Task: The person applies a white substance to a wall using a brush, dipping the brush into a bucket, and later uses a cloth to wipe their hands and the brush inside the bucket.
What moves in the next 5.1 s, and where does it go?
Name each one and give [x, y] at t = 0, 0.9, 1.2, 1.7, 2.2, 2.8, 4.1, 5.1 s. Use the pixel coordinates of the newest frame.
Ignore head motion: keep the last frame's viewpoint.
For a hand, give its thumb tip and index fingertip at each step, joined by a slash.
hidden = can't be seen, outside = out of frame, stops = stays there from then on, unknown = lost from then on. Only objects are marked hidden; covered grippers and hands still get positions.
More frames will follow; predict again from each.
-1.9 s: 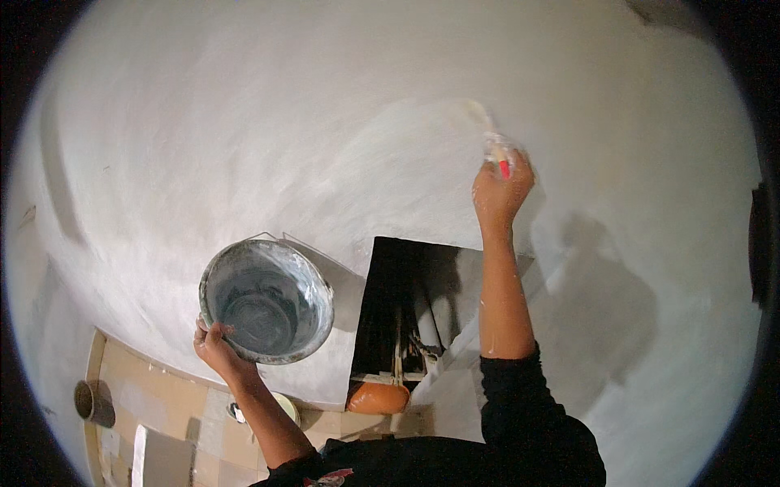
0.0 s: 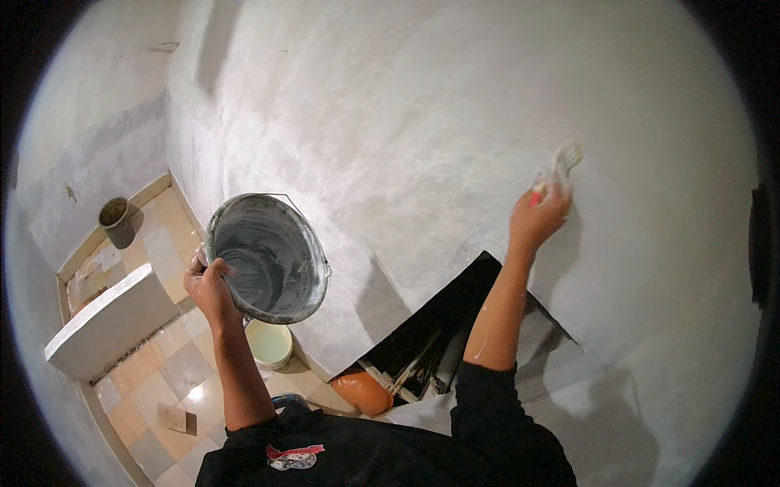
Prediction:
gray paint bucket: [266, 258] [260, 257] [260, 257] [264, 259] [258, 258] [258, 261] [316, 308] [313, 286]
paintbrush with red-tipped handle: [557, 173] [443, 228] [552, 195] [462, 218] [442, 225] [475, 231] [307, 322] [356, 297]
left hand: [221, 264]/[218, 258] [213, 257]/[213, 249] [213, 255]/[212, 246] [210, 250]/[210, 241] [209, 253]/[209, 243] [213, 257]/[212, 246] [274, 309]/[259, 300] [276, 295]/[258, 289]
right hand: [530, 192]/[545, 177] [433, 251]/[439, 233] [540, 211]/[550, 199] [456, 236]/[471, 221] [426, 251]/[435, 232] [464, 252]/[474, 232] [314, 330]/[312, 313] [380, 297]/[374, 293]

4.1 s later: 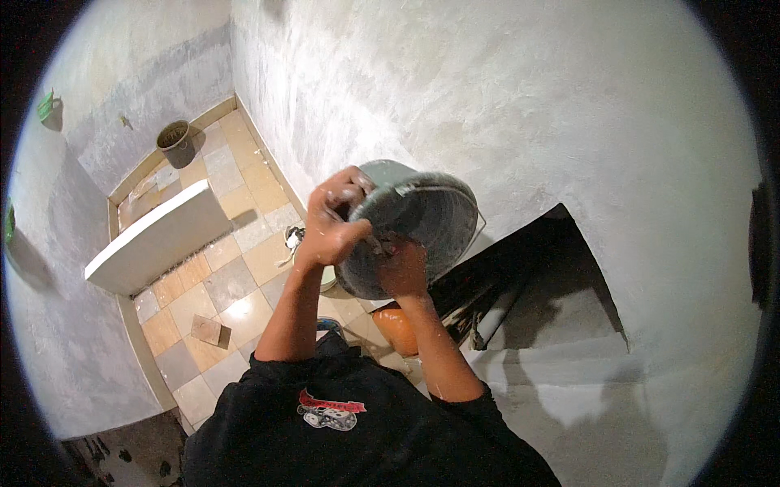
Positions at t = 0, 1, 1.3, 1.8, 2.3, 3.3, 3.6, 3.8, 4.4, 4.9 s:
gray paint bucket: [408, 229] [406, 208] [394, 194] [396, 202] [387, 185] [392, 182] [382, 187] [379, 180] [384, 178] [374, 187]
paintbrush with red-tipped handle: [380, 246] [436, 230] [434, 233] [458, 211] [638, 148] [541, 161] [657, 165] [576, 149] [632, 150] [647, 156]
left hand: [364, 223]/[350, 212] [366, 210]/[348, 202] [367, 193]/[348, 192] [362, 188]/[346, 189] [351, 180]/[337, 180] [349, 175]/[334, 174] [336, 177]/[326, 167] [338, 176]/[329, 167] [337, 174]/[322, 178] [326, 177]/[314, 177]
right hand: [385, 255]/[387, 238] [460, 234]/[454, 229] [466, 242]/[458, 240] [494, 231]/[483, 223] [620, 159]/[637, 147] [552, 170]/[555, 165] [636, 169]/[647, 162] [556, 162]/[568, 150] [605, 161]/[614, 158] [631, 158]/[638, 152]

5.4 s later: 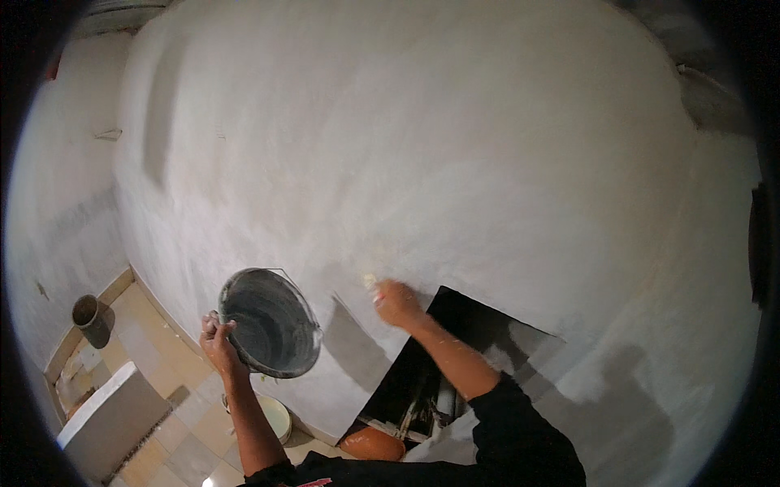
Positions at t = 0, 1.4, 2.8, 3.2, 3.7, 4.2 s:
gray paint bucket: [269, 323] [263, 331] [266, 347] [306, 392] [327, 430] [326, 436]
paintbrush with red-tipped handle: [374, 289] [417, 261] [351, 318] [355, 393] [364, 432] [361, 442]
left hand: [230, 326]/[219, 328] [214, 329]/[209, 325] [222, 336]/[217, 330] [269, 387]/[260, 387] [296, 416]/[287, 415] [297, 423]/[295, 420]
right hand: [385, 288]/[387, 284] [418, 269]/[420, 264] [354, 316]/[353, 316] [355, 393]/[358, 389] [362, 428]/[361, 427] [357, 436]/[364, 434]

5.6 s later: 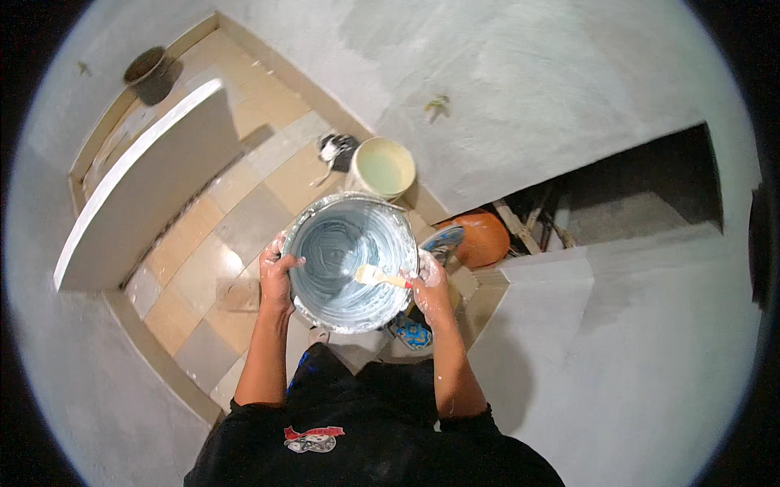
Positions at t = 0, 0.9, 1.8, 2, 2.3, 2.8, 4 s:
gray paint bucket: [350, 263] [348, 245] [331, 210] [326, 195] [322, 177] [323, 172] [310, 172]
paintbrush with red-tipped handle: [383, 278] [383, 258] [356, 230] [346, 212] [336, 176] stops
white cloth: [328, 151] [328, 151] [328, 151] [328, 151] [328, 151] [360, 155] [305, 167]
left hand: [298, 261]/[300, 235] [301, 255]/[299, 241] [294, 209]/[293, 203] [294, 195]/[292, 187] [297, 182]/[296, 175] [300, 163]/[299, 156] [331, 175]/[338, 169]
right hand: [402, 273]/[409, 251] [387, 268]/[384, 255] [349, 238]/[359, 238] [338, 218]/[352, 220] [349, 187]/[353, 190] [363, 175]/[365, 169] [330, 159]/[328, 154]

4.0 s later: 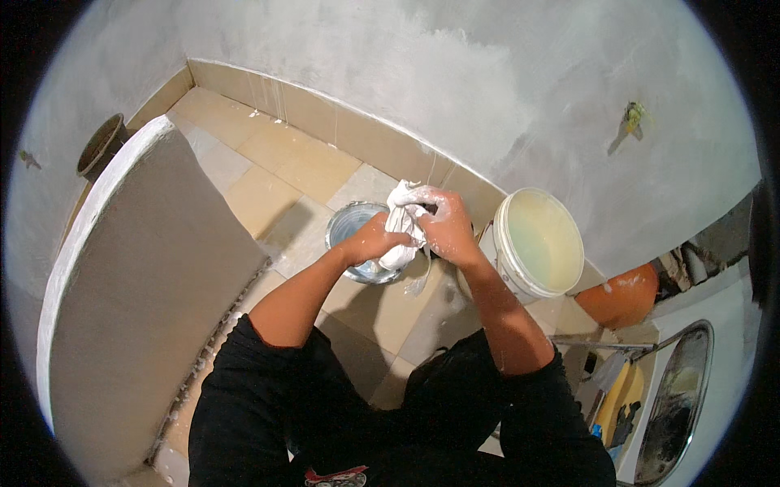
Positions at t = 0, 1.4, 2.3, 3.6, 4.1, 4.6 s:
white cloth: [403, 223] [421, 215] [395, 233] [381, 213] [373, 217] [380, 216]
left hand: [411, 243]/[412, 230] [403, 249]/[405, 217] [334, 246]/[335, 240] [380, 232]/[377, 202] [382, 236]/[373, 208] [388, 232]/[378, 212]
right hand: [414, 209]/[406, 200] [400, 204]/[392, 206] [411, 237]/[412, 230] [396, 211]/[395, 211] [386, 217]/[384, 213] [392, 219]/[388, 214]

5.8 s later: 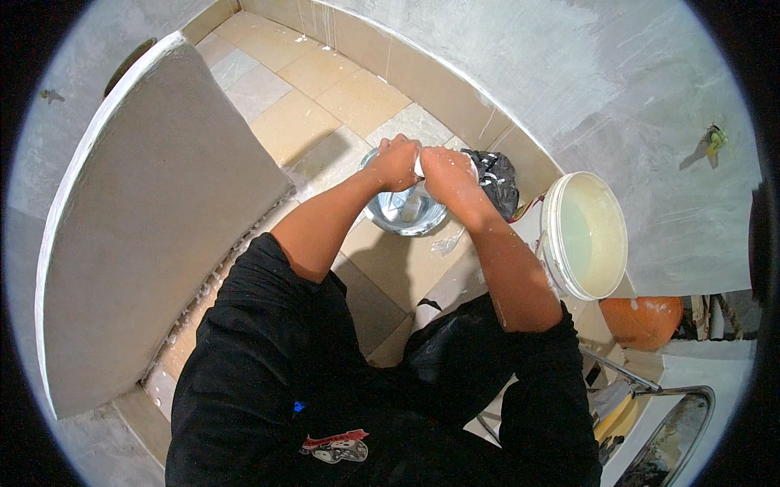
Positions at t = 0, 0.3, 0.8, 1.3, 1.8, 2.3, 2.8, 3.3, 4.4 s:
left hand: [420, 178]/[421, 155] [415, 175]/[419, 158] [422, 172]/[421, 151] [422, 174]/[422, 158] [414, 179]/[429, 163] [410, 178]/[423, 165] [409, 176]/[422, 163] [418, 177]/[425, 161] [403, 179]/[397, 166]
right hand: [433, 171]/[432, 166] [438, 172]/[435, 168] [443, 162]/[442, 156] [446, 174]/[444, 172] [446, 182]/[446, 181] [443, 180]/[443, 181] [438, 181]/[441, 179] [437, 177]/[442, 175] [434, 183]/[431, 180]

